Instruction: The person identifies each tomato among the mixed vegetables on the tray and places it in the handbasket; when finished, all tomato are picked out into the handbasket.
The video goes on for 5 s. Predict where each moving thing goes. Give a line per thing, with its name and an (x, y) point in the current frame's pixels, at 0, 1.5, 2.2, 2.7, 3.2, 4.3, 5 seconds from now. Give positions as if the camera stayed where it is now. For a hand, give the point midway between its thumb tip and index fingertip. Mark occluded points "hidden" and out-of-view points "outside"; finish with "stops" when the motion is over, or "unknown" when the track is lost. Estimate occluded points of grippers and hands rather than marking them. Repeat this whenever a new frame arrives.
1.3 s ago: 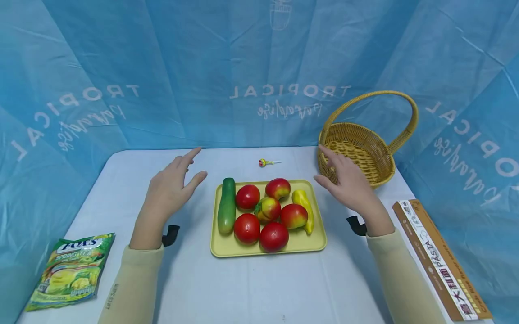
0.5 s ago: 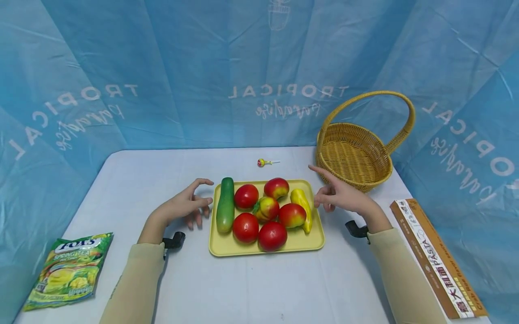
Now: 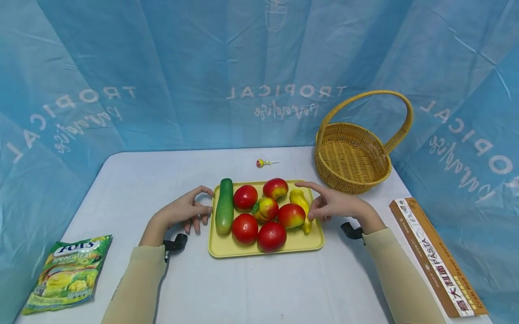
red and yellow tomato: (291, 215) (291, 215) (291, 215) (294, 208) (308, 179) (346, 150) (347, 172)
right hand: (296, 200) (287, 214) (288, 214) (291, 207) (307, 180) (343, 148) (343, 150)

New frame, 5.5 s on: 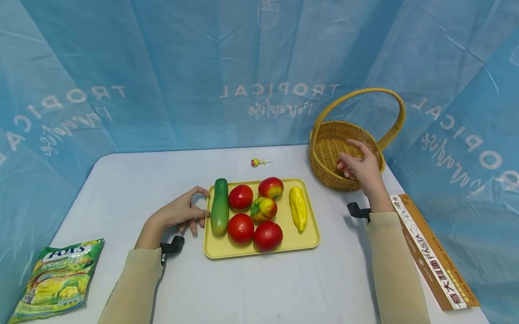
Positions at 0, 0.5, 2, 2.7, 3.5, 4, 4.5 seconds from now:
red and yellow tomato: (271, 188) (271, 188) (271, 188) (270, 189) (270, 189) (271, 186) (278, 177)
right hand: (336, 146) (318, 148) (268, 183) (266, 186) (265, 188) (265, 184) (273, 174)

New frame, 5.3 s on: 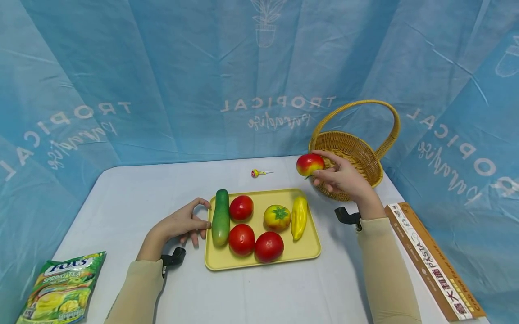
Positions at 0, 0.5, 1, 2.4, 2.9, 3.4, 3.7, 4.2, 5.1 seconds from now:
red and yellow tomato: (310, 165) (328, 162) (335, 165) (329, 174) stops
right hand: (308, 162) (325, 158) (332, 159) (306, 160) (285, 179) (271, 199) (268, 206) (266, 210) (264, 212)

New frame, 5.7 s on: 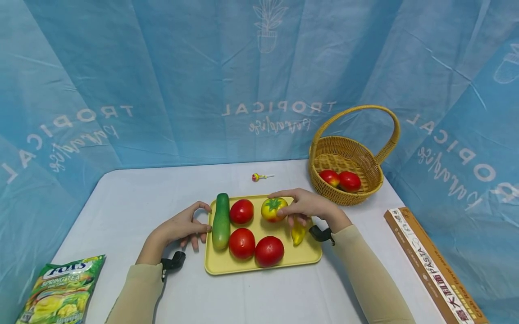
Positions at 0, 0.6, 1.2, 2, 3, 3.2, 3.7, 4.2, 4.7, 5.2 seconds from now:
red and yellow tomato: (274, 210) (294, 185) (325, 170) (346, 167) (326, 162) stops
right hand: (267, 206) (288, 181) (320, 165) (340, 162) (347, 160) (345, 160) (329, 158) (303, 170) (282, 202) (267, 228)

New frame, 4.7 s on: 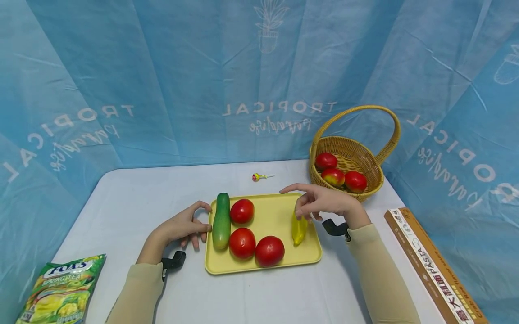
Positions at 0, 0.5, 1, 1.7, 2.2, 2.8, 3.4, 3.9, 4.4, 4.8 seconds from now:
red tomato with yellow top: (270, 251) (270, 251) (270, 251) (267, 252) (268, 252) (268, 232) (282, 201) (301, 180) (321, 168) (330, 166)
right hand: (283, 202) (268, 228) (262, 238) (261, 248) (262, 247) (264, 228) (281, 198) (299, 177) (318, 165) (328, 161)

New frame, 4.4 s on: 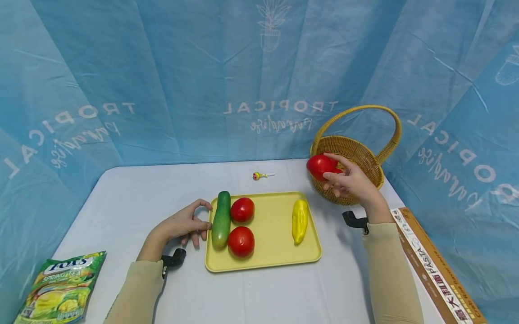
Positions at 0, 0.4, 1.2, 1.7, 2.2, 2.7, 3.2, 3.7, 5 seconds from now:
red tomato with yellow top: (322, 167) (331, 165) (346, 163) (345, 157) stops
right hand: (318, 164) (329, 161) (342, 160) (342, 159) (334, 157) (310, 159) (277, 171) (249, 184) (237, 203)

